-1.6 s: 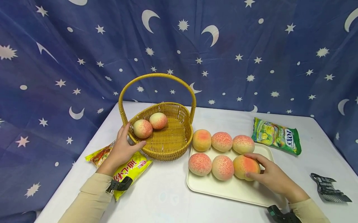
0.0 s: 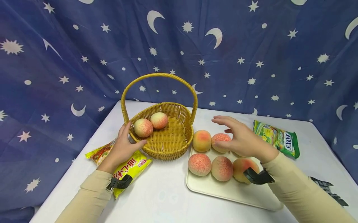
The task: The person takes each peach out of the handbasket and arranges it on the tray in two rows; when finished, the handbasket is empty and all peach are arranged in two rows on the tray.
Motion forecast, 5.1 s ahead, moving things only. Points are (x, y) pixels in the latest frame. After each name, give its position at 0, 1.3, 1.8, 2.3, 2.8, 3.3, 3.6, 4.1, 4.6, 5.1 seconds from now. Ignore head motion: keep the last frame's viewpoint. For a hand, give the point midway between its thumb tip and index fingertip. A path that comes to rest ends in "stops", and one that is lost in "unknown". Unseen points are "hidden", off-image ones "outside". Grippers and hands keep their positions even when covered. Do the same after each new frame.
pale yellow and pink peach: (159, 120) (159, 121) (158, 121) (160, 123) (161, 126) (161, 128) (161, 129) (162, 128) (166, 127) (171, 128)
right hand: (212, 132) (160, 121) (162, 123) (163, 123) (164, 126) (162, 127) (161, 128) (162, 127) (164, 125) (169, 127)

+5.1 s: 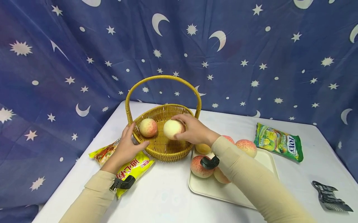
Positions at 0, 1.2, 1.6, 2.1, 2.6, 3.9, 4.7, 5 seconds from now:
pale yellow and pink peach: (174, 129) (232, 138) (251, 141) (267, 144) (274, 149) (268, 155) stops
right hand: (172, 128) (232, 136) (249, 137) (269, 140) (275, 145) (268, 149) (269, 153) (269, 153)

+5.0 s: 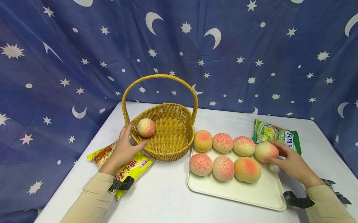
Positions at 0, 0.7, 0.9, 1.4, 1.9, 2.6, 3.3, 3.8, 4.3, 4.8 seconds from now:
right hand: (267, 149) (266, 147) (267, 147) (266, 147) (267, 147) (268, 146) (256, 137) (226, 130) (186, 124) (160, 123)

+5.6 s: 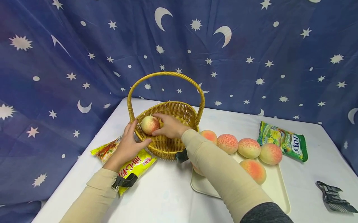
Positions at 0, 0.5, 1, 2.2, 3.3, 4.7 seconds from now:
red and cream peach: (150, 125) (152, 125) (152, 127) (158, 127) (161, 134) (196, 128)
right hand: (152, 124) (152, 124) (155, 126) (158, 126) (159, 132) (195, 128)

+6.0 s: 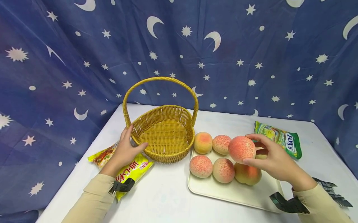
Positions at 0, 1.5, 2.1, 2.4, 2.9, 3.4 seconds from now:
red and cream peach: (242, 149) (274, 169) (272, 172) (272, 173) stops
right hand: (243, 148) (274, 165) (273, 168) (272, 170) stops

